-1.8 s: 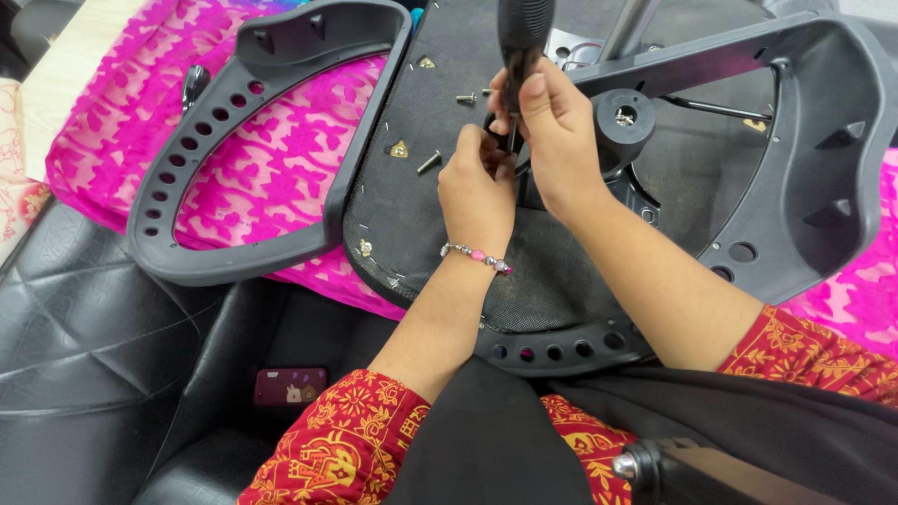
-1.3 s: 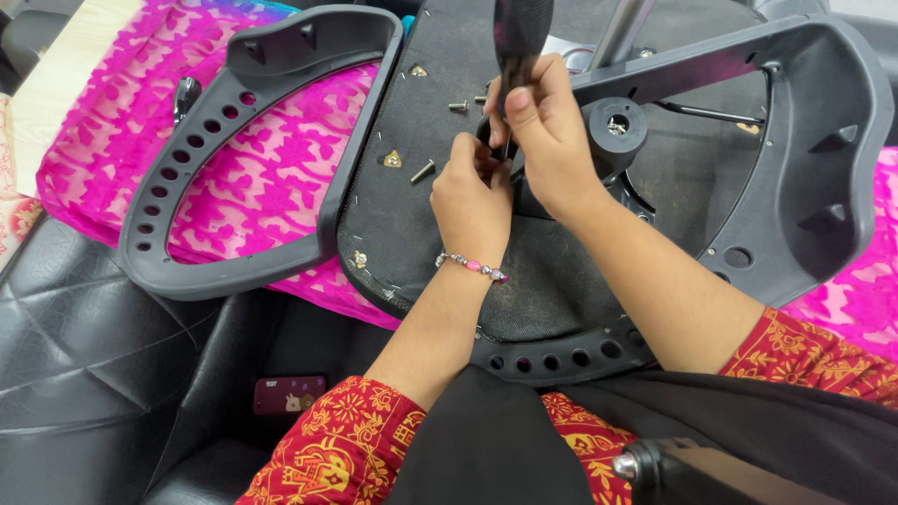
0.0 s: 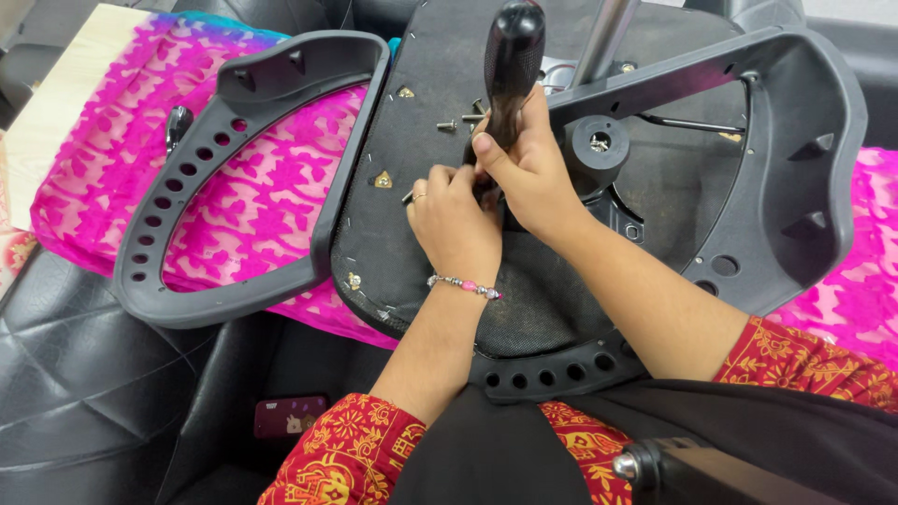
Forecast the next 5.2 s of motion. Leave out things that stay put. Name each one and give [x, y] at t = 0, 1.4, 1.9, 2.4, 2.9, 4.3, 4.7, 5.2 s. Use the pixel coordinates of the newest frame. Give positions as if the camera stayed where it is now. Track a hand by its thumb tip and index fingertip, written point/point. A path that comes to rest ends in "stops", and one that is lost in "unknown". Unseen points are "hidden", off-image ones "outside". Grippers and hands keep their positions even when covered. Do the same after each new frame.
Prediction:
black-handled screwdriver: [507, 91] [469, 97] [465, 114] [494, 106] [498, 95] [493, 127] [502, 128] [481, 126]
right hand: [480, 138]/[490, 101] [474, 141]/[482, 116] [464, 153]/[453, 119] [465, 135]/[470, 117] [468, 126]/[477, 91] [474, 122]/[480, 77] [466, 115]/[470, 90] [496, 93]/[466, 96]

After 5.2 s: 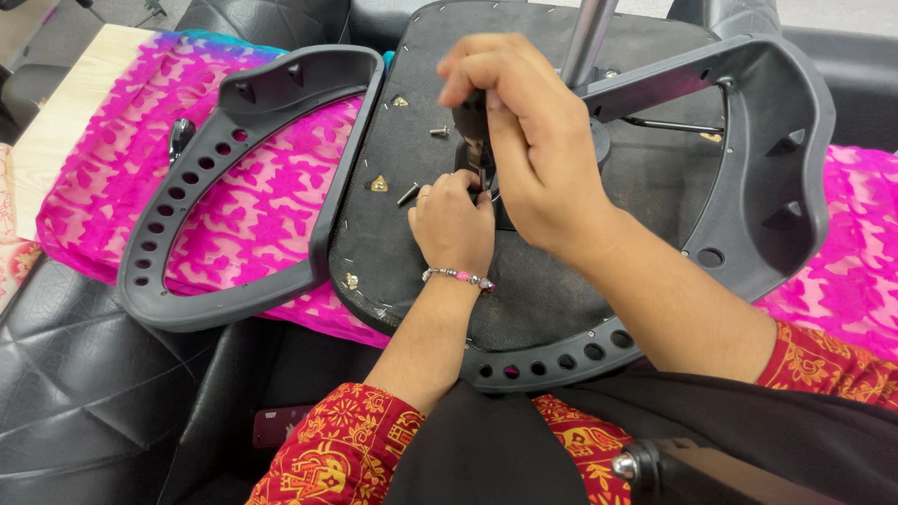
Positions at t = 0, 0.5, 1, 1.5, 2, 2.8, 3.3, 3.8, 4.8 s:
black-handled screwdriver: [473, 123] [484, 123] [466, 132] [496, 109] [473, 145] [581, 215] [570, 235] stops
right hand: [487, 92]/[458, 95] [476, 101]/[455, 60] [445, 140]/[441, 95] [473, 116]/[496, 66] [433, 177]/[452, 117] [512, 177]/[512, 188] [502, 196]/[512, 203] [498, 193]/[506, 203] [494, 198]/[506, 207]

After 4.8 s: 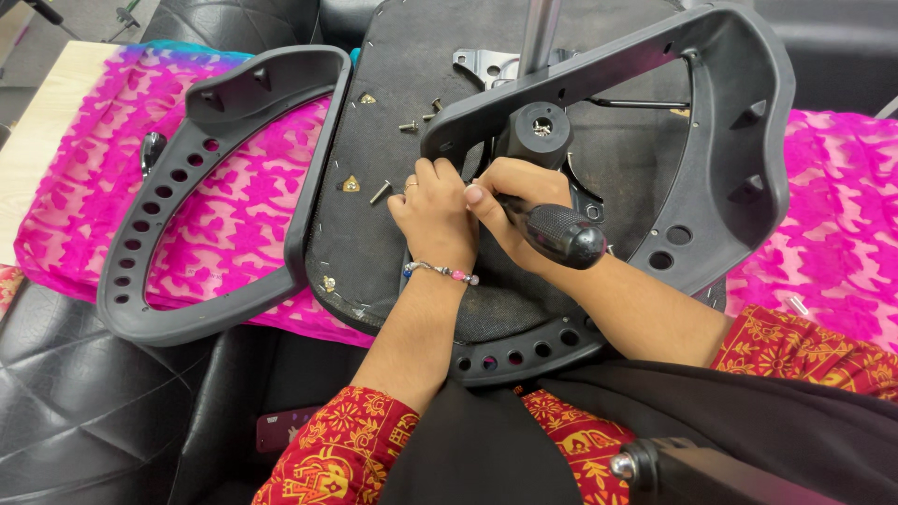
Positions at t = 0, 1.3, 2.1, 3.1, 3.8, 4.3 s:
black-handled screwdriver: [540, 226] [533, 229] [532, 231] [612, 219] [595, 221] [593, 223]
dark gray plastic chair armrest: [707, 189] [718, 192] [718, 197] [718, 205] [721, 196] [722, 196]
left hand: [457, 190]/[448, 181] [467, 186]/[461, 177] [462, 184]/[456, 179] [545, 116]/[528, 128] [553, 118]/[533, 128] [551, 124]/[528, 118]
right hand: [466, 191]/[480, 199] [470, 200]/[486, 205] [469, 205]/[486, 211] [546, 189]/[540, 213] [531, 193]/[534, 211] [528, 195]/[533, 214]

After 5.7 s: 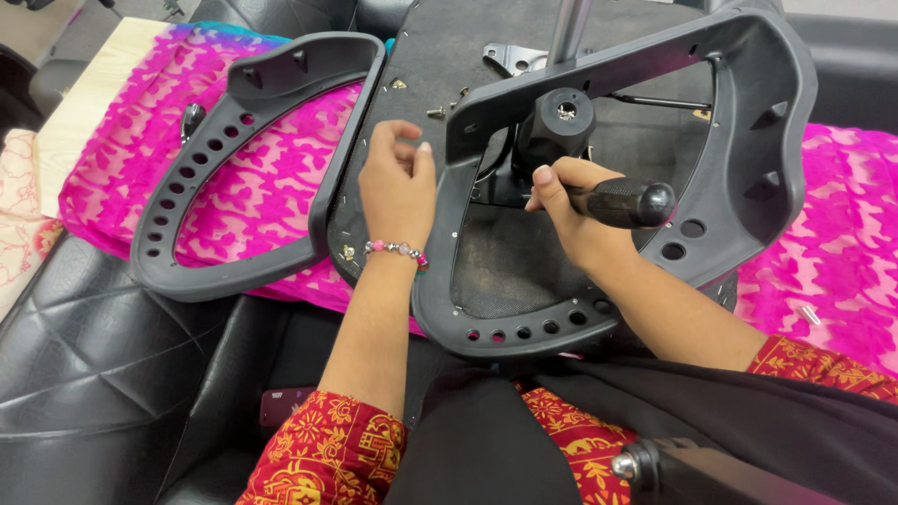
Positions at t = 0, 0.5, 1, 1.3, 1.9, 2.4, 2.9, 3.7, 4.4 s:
black-handled screwdriver: [596, 201] [589, 202] [580, 218] [576, 211] [555, 212] [483, 147] [477, 150] [485, 140] [530, 122]
dark gray plastic chair armrest: [728, 184] [722, 186] [726, 181] [728, 184] [727, 184] [732, 181] [738, 182] [727, 183] [708, 181]
left hand: [425, 150]/[414, 140] [454, 215]/[421, 217] [467, 218]/[430, 208] [463, 202]/[422, 180] [458, 186]/[448, 177] [466, 183]/[448, 182] [489, 161]/[453, 183] [488, 148]/[473, 166] [456, 207]/[462, 184]
right hand: [537, 170]/[535, 199] [528, 174]/[529, 203] [513, 191]/[522, 210] [499, 184]/[510, 205] [480, 188]/[496, 211] [456, 188]/[467, 156] [459, 189]/[465, 176] [463, 181]/[464, 170] [468, 152]/[474, 147]

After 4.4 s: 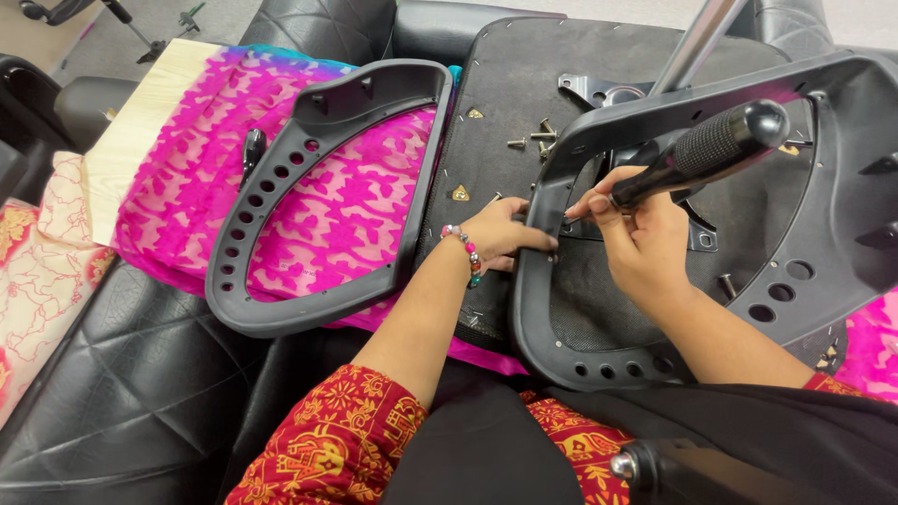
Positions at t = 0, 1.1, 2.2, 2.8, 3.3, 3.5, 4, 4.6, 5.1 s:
black-handled screwdriver: [671, 170] [673, 166] [648, 170] [622, 170] [563, 193] [614, 163] [610, 174] [622, 163] [638, 151]
dark gray plastic chair armrest: [833, 224] [840, 236] [844, 235] [848, 237] [842, 237] [845, 237] [844, 236] [846, 237] [836, 230]
left hand: [554, 245]/[550, 219] [551, 244]/[535, 221] [554, 231]/[526, 233] [549, 236]/[543, 236] [546, 234]/[536, 236] [548, 238]/[535, 239] [549, 239]/[540, 237] [551, 240]/[541, 236] [547, 207]/[534, 237]
right hand: [596, 196]/[599, 191] [596, 200]/[627, 160] [580, 214]/[601, 187] [571, 216]/[587, 189] [547, 231]/[551, 207] [572, 202]/[583, 174] [569, 209]/[582, 185] [585, 204]/[604, 179] [611, 190]/[615, 149]

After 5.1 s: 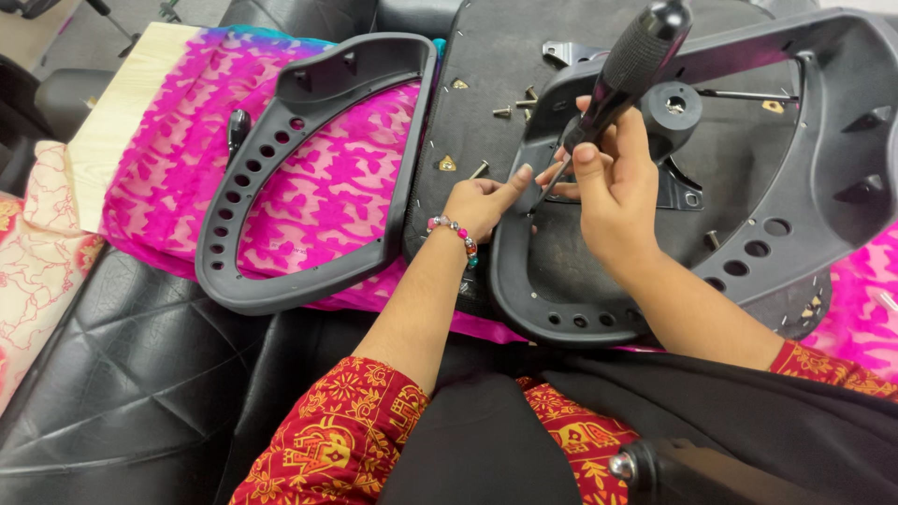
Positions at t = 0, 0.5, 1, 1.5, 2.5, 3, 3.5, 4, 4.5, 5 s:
black-handled screwdriver: [608, 101] [625, 101] [602, 106] [611, 103] [585, 121] [598, 111] [579, 125] [581, 128] [599, 104] [575, 123]
left hand: [528, 171]/[517, 204] [512, 158]/[519, 202] [511, 156]/[520, 199] [513, 158]/[520, 200] [527, 203]/[524, 198] [538, 193]/[521, 199] [539, 194]/[521, 199] [539, 193]/[522, 199] [539, 197]/[523, 200] [530, 200]/[519, 203]
right hand: [580, 141]/[587, 101] [596, 136]/[600, 93] [576, 150]/[580, 104] [581, 149]/[590, 102] [567, 163]/[566, 128] [557, 144]/[563, 137] [554, 172]/[544, 161] [565, 174]/[554, 136] [609, 130]/[568, 141] [598, 135]/[549, 157]

